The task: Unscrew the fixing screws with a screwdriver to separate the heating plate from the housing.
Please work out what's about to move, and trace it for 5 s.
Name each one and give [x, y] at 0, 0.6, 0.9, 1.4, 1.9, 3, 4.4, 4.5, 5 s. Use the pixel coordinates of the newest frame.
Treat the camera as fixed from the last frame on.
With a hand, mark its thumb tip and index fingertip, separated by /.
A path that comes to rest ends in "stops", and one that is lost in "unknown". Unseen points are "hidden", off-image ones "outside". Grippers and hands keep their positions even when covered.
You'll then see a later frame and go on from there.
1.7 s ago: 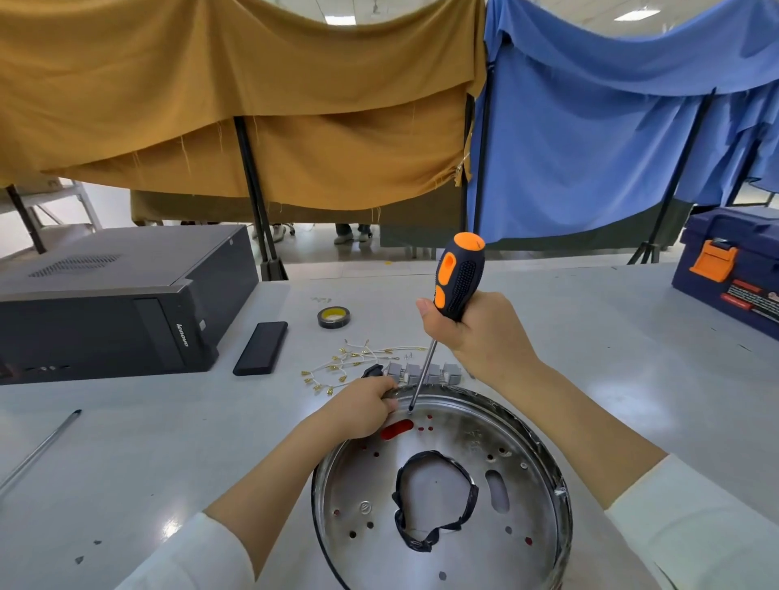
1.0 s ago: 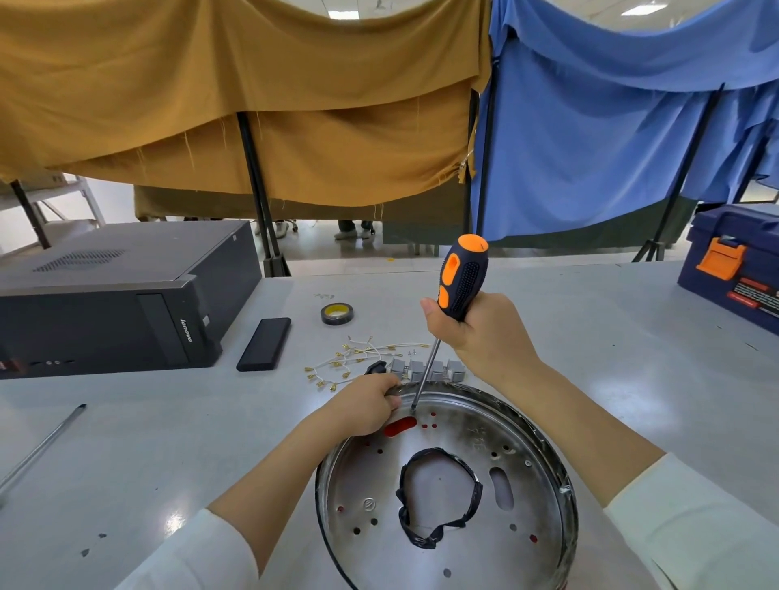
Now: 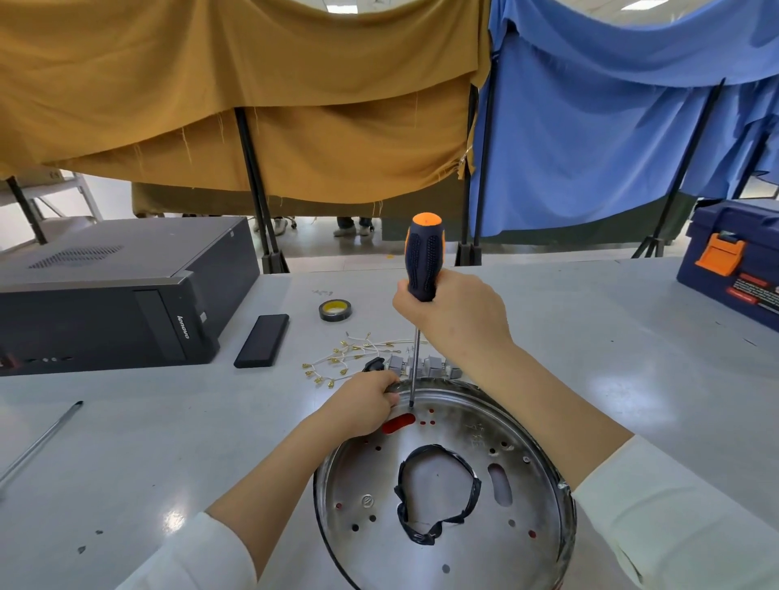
navy and orange screwdriver: [422, 282] [419, 275] [429, 276] [403, 282] [405, 277] [427, 277] [418, 269] stops
left hand: [394, 388]/[398, 377] [393, 388]/[397, 376] [393, 388]/[398, 381] [390, 393]/[385, 396] [391, 391]/[385, 393] [390, 389]/[386, 394] [388, 390]/[387, 392] stops
right hand: [403, 284]/[429, 309] [384, 274]/[388, 281] [386, 275]/[409, 285] [409, 279]/[385, 282] [398, 284]/[387, 279] [416, 283]/[409, 294] [396, 265]/[408, 258] [390, 274]/[407, 265] [391, 270]/[402, 268]

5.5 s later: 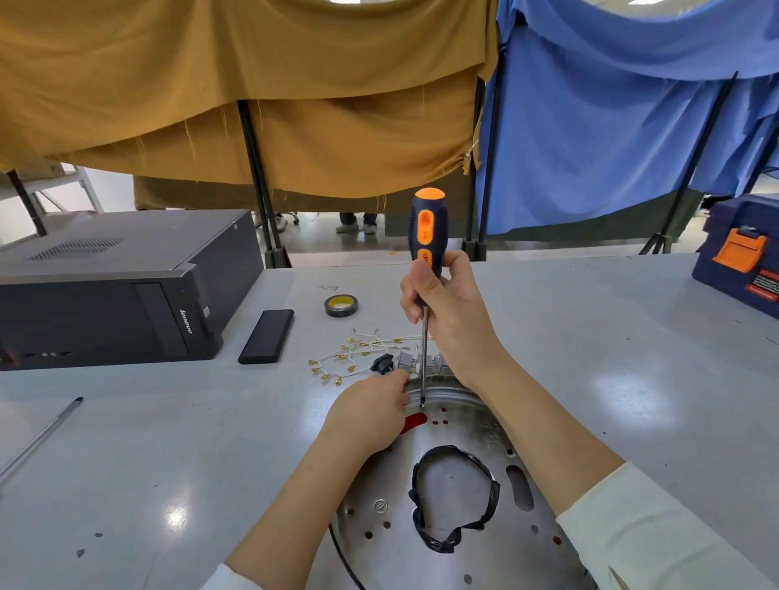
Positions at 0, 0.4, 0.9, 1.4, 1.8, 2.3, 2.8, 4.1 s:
navy and orange screwdriver: [427, 260] [434, 261] [437, 260] [439, 260] [446, 263] [453, 250] [508, 271] [475, 396]
left hand: [400, 387]/[399, 386] [401, 388]/[399, 390] [401, 388]/[401, 390] [409, 394]/[407, 373] [418, 389]/[420, 384] [426, 395]/[420, 396] [418, 394]/[419, 395] [394, 394]/[399, 376]
right hand: [414, 263]/[411, 262] [409, 265]/[419, 256] [417, 261]/[425, 255] [421, 263]/[426, 259] [417, 268]/[433, 262] [448, 246]/[426, 239] [463, 248]/[468, 303] [470, 402]/[460, 389]

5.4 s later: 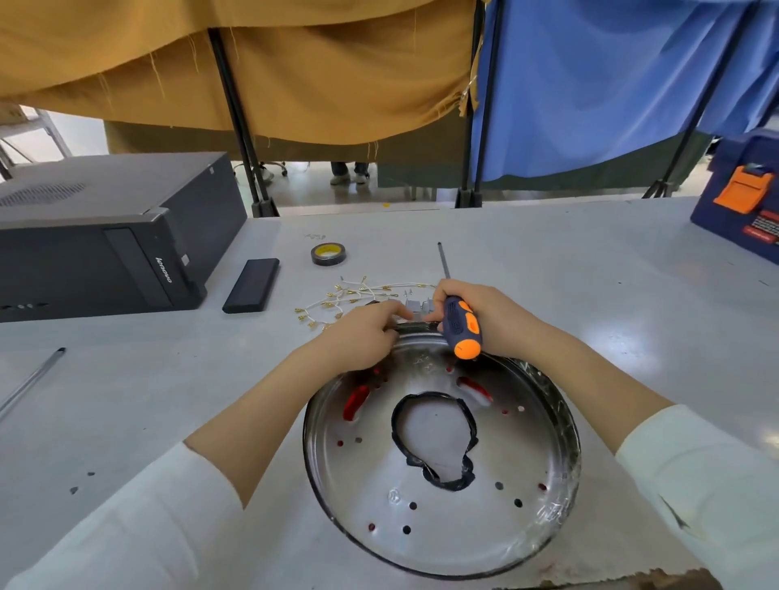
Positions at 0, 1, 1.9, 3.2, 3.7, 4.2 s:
navy and orange screwdriver: [458, 316] [493, 265] [494, 215] [429, 209] [440, 195] [448, 196]
left hand: [398, 330]/[409, 314] [406, 332]/[404, 320] [388, 338]/[393, 330] stops
right hand: [447, 335]/[439, 317] [444, 268]/[452, 251] [452, 217]/[480, 255] [390, 218]/[405, 237] [399, 207]/[406, 236] [398, 208]/[440, 229]

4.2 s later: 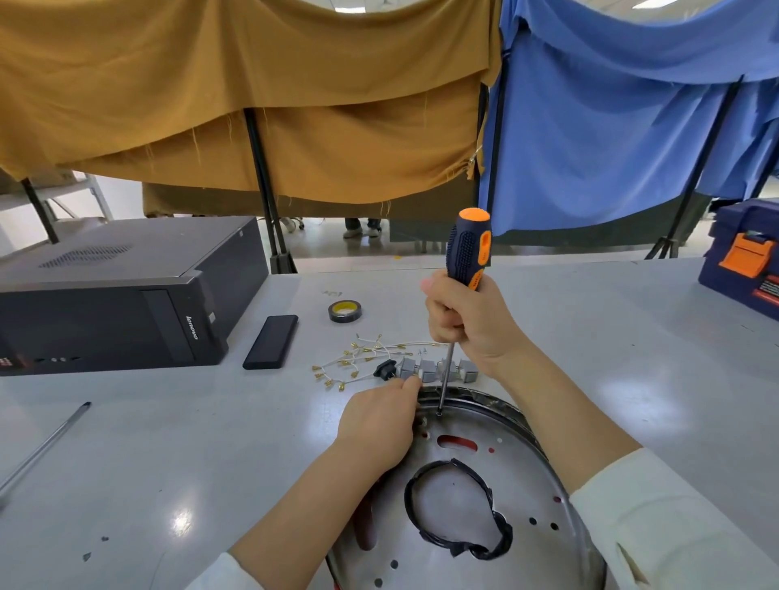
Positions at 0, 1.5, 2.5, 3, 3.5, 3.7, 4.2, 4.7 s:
navy and orange screwdriver: [464, 275] [463, 282] [502, 277] [505, 272] [493, 267] [479, 279] [472, 267] [469, 266]
right hand: [418, 284]/[457, 305] [415, 289]/[425, 284] [460, 262]/[470, 276] [463, 257]/[470, 277] [457, 258]/[467, 267] [427, 280]/[459, 307] [456, 281]/[443, 265] [474, 266]/[440, 268]

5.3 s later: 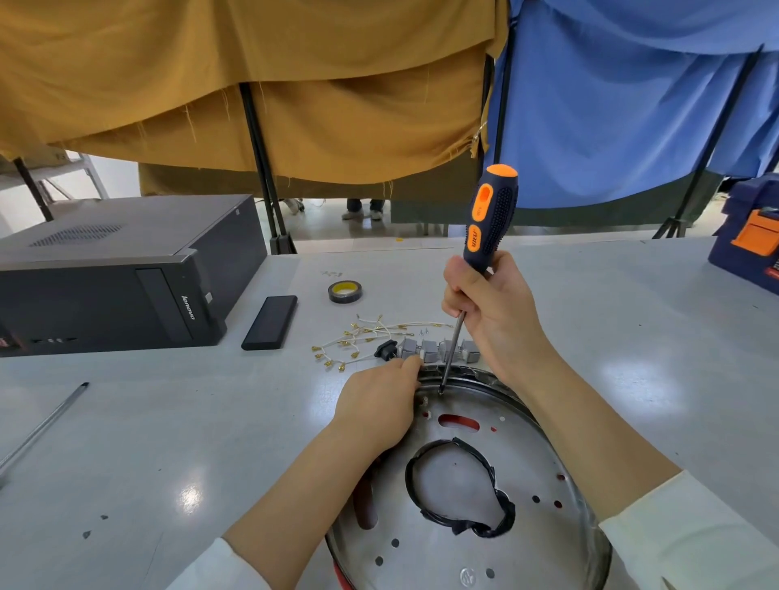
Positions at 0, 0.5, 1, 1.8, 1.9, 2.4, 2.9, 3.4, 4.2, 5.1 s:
navy and orange screwdriver: [483, 241] [478, 241] [475, 239] [466, 236] [470, 237] [463, 236] [464, 236] [463, 234] [500, 213] [468, 360]
round metal heating plate: [465, 490] [465, 490] [464, 490] [465, 489] [464, 489] [466, 490] [466, 490] [466, 490] [461, 488] [438, 489]
left hand: [408, 378]/[412, 367] [408, 378]/[412, 366] [409, 378]/[413, 367] [408, 378]/[413, 366] [409, 378]/[414, 366] [411, 378]/[414, 365] [410, 378]/[414, 364] [410, 378]/[420, 354] [439, 379]/[437, 385] [385, 332]/[391, 328]
right hand: [447, 258]/[462, 255] [446, 256]/[462, 254] [439, 260]/[461, 254] [472, 238]/[441, 243] [446, 245]/[453, 244] [430, 254]/[445, 250] [437, 257]/[451, 249] [452, 250]/[430, 243] [477, 229]/[453, 227] [454, 368]/[445, 352]

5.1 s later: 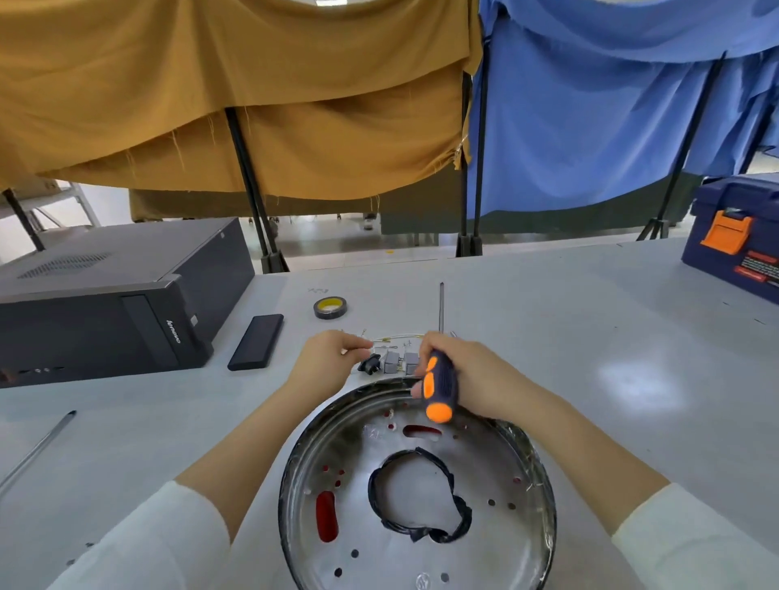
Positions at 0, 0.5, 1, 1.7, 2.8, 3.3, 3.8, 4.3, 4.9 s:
navy and orange screwdriver: [441, 371] [436, 390] [435, 394] [492, 351] [532, 425] stops
round metal heating plate: [417, 499] [411, 498] [409, 495] [411, 504] [426, 511] [487, 433] [523, 419] [510, 438] [477, 482]
red plastic housing ring: hidden hidden hidden hidden hidden [432, 521] [394, 521] [389, 522] [404, 534]
left hand: [364, 348]/[371, 343] [394, 338]/[395, 337] [405, 350]/[401, 346] [383, 395]/[390, 379] [376, 394]/[387, 395] [355, 414]/[363, 413] [330, 427]/[349, 409] [382, 437]/[387, 438] [331, 393]/[336, 399]
right hand: [429, 379]/[419, 364] [439, 394]/[424, 384] [442, 398]/[425, 384] [469, 326]/[475, 342] [456, 394]/[464, 397] [525, 345]/[519, 362] [552, 361]/[560, 383] [541, 367]/[547, 387] [500, 371]/[499, 390]

